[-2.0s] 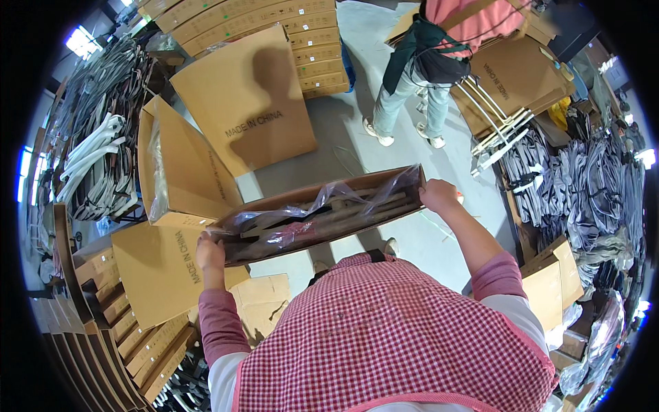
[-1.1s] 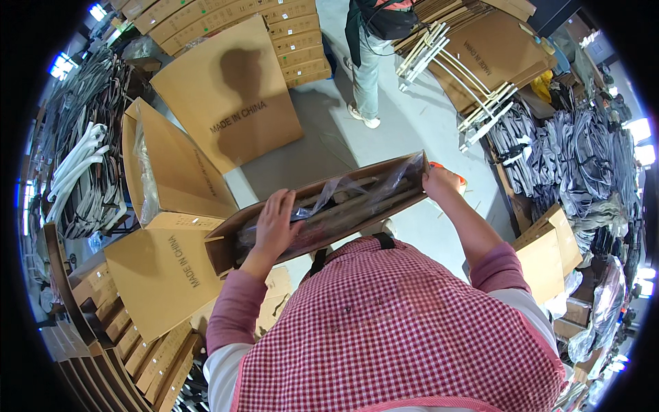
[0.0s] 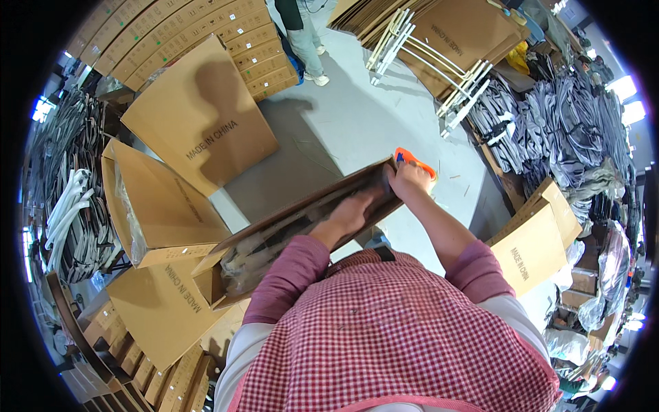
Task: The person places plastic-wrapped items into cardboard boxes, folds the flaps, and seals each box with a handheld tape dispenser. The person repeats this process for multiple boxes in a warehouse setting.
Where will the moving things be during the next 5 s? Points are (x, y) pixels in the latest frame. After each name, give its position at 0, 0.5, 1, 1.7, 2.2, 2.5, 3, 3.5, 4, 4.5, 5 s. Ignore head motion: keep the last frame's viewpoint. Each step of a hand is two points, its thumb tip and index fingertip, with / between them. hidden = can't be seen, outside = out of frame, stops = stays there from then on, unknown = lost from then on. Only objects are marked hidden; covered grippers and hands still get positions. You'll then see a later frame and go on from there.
long narrow cardboard box: (302, 232) (300, 226) (297, 230) (297, 233) (292, 219) (291, 217) (306, 212) (301, 217) (298, 226) (289, 240) (273, 234)
orange and blue tape dispenser: (416, 165) (413, 163) (404, 163) (421, 168) (405, 162) (401, 174) (397, 173) (400, 176) (384, 123) (277, 189) (260, 171)
left hand: (379, 214)/(381, 194) (340, 188)/(340, 202) (317, 222)/(307, 212) (259, 282)/(243, 265) (243, 271)/(236, 262) (237, 264)/(224, 267) (232, 240)/(213, 247) (292, 245)/(271, 217) (300, 244)/(280, 223) (291, 251)/(280, 229) (287, 257)/(281, 252)
right hand: (389, 167)/(402, 170) (388, 165)/(399, 172) (367, 182)/(389, 185) (375, 193)/(395, 178) (382, 191)/(395, 178) (379, 169)/(397, 183) (376, 175)/(397, 180) (376, 177)/(400, 181) (379, 138)/(375, 142) (286, 204)/(283, 205) (273, 193)/(264, 192)

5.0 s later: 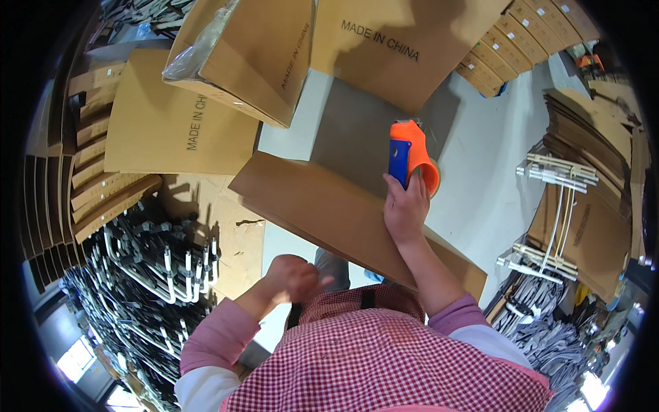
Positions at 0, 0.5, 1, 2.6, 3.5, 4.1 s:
long narrow cardboard box: (345, 221) (370, 231) (391, 230) (432, 257) (393, 228) (381, 243)
orange and blue tape dispenser: (410, 157) (505, 227) (492, 239) (433, 288) (444, 302) (362, 343)
left hand: (334, 265)/(334, 250) (338, 205)/(327, 186) (339, 216)/(345, 175) (382, 254)/(427, 227) (309, 220)/(340, 176) (314, 229)/(340, 190)
right hand: (393, 189)/(388, 178) (474, 245)/(476, 230) (465, 254)/(474, 237) (437, 294)/(424, 296) (443, 300)/(435, 297) (382, 322)/(379, 316)

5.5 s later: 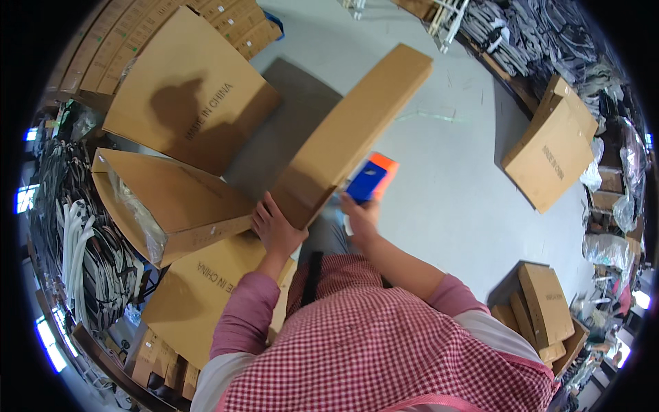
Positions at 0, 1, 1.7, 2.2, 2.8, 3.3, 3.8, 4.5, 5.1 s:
long narrow cardboard box: (345, 136) (364, 124) (365, 115) (355, 113) (355, 113) (355, 113) (355, 113) (369, 119) (380, 132)
orange and blue tape dispenser: (371, 179) (405, 140) (420, 124) (461, 114) (390, 113) (383, 111) (428, 160) (424, 189) (425, 191)
left hand: (300, 228)/(267, 193) (369, 161)/(347, 112) (382, 143)/(371, 95) (362, 81)/(363, 78) (357, 84)/(366, 92) (342, 85)/(347, 90) (319, 86)/(321, 93) (353, 127)/(354, 133) (342, 145)/(327, 149)
right hand: (345, 191)/(351, 188) (383, 132)/(392, 144) (397, 123)/(404, 133) (458, 112)/(458, 125) (393, 130)/(394, 122) (388, 110)/(399, 123) (432, 169)/(440, 167) (428, 195)/(433, 196) (428, 199)/(433, 196)

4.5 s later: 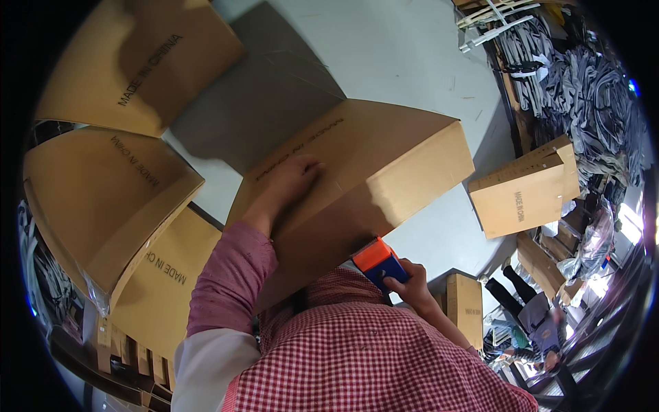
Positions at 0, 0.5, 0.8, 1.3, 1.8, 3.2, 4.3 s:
long narrow cardboard box: (345, 191) (352, 189) (357, 188) (345, 166) (337, 165) (309, 182) (338, 164)
orange and blue tape dispenser: (380, 265) (380, 267) (377, 266) (342, 232) (362, 255) (471, 141) (438, 120)
left hand: (320, 167)/(319, 168) (301, 172)/(281, 165) (350, 145)/(347, 141) (292, 236)/(254, 173) (282, 217)/(248, 162) (403, 150)/(378, 89) (333, 66)/(362, 87)
right hand: (381, 280)/(386, 271) (380, 284)/(387, 272) (377, 285)/(385, 272) (348, 252)/(356, 240) (365, 270)/(371, 264) (472, 133)/(465, 140) (452, 133)/(440, 135)

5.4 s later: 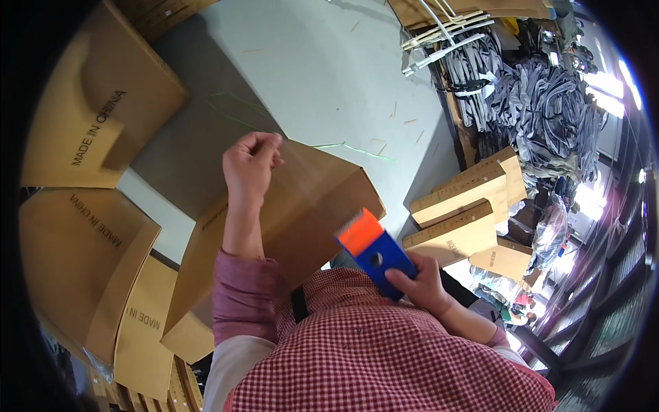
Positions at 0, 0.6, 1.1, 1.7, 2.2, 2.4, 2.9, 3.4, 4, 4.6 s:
long narrow cardboard box: (283, 235) (283, 235) (286, 229) (300, 232) (274, 232) (276, 234) (268, 267) (264, 274) (268, 283) (268, 283)
orange and blue tape dispenser: (375, 252) (370, 273) (354, 269) (348, 258) (363, 273) (362, 275) (349, 210) (378, 132) (356, 161) (394, 155)
left hand: (285, 139)/(288, 143) (287, 159)/(286, 163) (298, 183)/(289, 178) (315, 209)/(270, 159) (275, 242)/(246, 193) (279, 244)/(253, 198) (311, 252)/(279, 217) (358, 217)/(343, 177) (300, 182)/(319, 164) (310, 213)/(306, 217)
right hand: (384, 272)/(385, 266) (378, 298)/(383, 288) (360, 288)/(369, 281) (357, 275)/(358, 267) (371, 286)/(369, 279) (365, 283)/(365, 280) (340, 194)/(346, 201) (391, 126)/(379, 131) (374, 159)/(370, 154) (414, 154)/(400, 145)

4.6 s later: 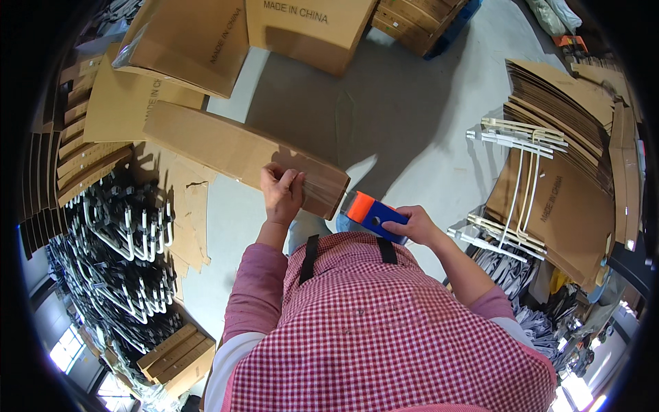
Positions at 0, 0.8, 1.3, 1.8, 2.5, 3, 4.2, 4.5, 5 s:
long narrow cardboard box: (245, 157) (259, 161) (251, 153) (246, 149) (261, 123) (251, 135) (240, 154) (237, 159) (229, 153)
orange and blue tape dispenser: (374, 216) (387, 231) (350, 203) (381, 189) (301, 143) (330, 180) (260, 217) (263, 208) (200, 189)
left hand: (300, 176)/(296, 175) (277, 153)/(274, 132) (281, 139)/(275, 126) (168, 108)/(162, 110) (178, 155)/(164, 155) (195, 188)/(200, 156) (204, 197)/(207, 149) (210, 205)/(200, 156) (204, 209)/(195, 165)
right hand: (384, 228)/(385, 219) (395, 244)/(399, 240) (349, 201)/(357, 202) (370, 183)/(363, 189) (299, 137)/(297, 143) (317, 173)/(325, 179) (247, 202)/(249, 212) (248, 201)/(256, 208) (197, 194)/(207, 194)

